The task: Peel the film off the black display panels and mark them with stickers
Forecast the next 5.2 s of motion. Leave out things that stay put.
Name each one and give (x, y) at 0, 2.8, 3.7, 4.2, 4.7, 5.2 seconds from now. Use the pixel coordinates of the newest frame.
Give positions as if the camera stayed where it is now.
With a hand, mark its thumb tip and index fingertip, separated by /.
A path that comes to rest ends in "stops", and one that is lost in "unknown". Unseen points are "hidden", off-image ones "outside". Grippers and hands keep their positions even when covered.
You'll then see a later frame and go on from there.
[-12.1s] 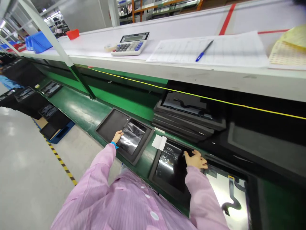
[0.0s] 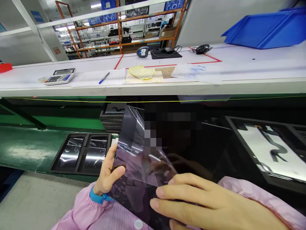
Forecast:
black display panel: (170, 167) (151, 146) (124, 142) (125, 134) (126, 132) (119, 137)
left hand: (123, 163)/(121, 141) (129, 132)/(129, 121) (106, 137)/(104, 132) (107, 132)/(105, 129) (110, 129)/(107, 126) (101, 135)/(99, 133)
right hand: (172, 215)/(162, 217) (172, 127)/(175, 132) (157, 78)/(157, 79) (164, 82)/(159, 79) (136, 81)/(134, 79) (147, 75)/(144, 75)

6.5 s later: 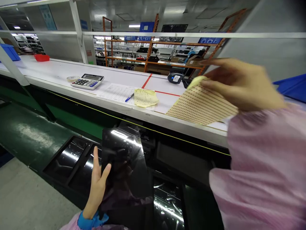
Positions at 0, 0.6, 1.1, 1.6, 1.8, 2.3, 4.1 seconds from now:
black display panel: (126, 176) (154, 181) (170, 206) (173, 224) (171, 229) outside (156, 187)
sheet of red stickers: (201, 105) outside outside outside outside outside outside
left hand: (108, 161)/(97, 147) (145, 214)/(145, 213) outside outside outside outside (145, 208)/(149, 217)
right hand: (194, 87)/(194, 67) (160, 217)/(156, 213) unknown

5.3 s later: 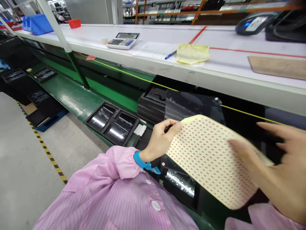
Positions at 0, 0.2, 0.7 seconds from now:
black display panel: (194, 112) (195, 120) (205, 127)
sheet of red stickers: (213, 157) (202, 162) (203, 161)
left hand: (183, 124)/(182, 131) (188, 130)/(186, 136) (179, 163)/(176, 122)

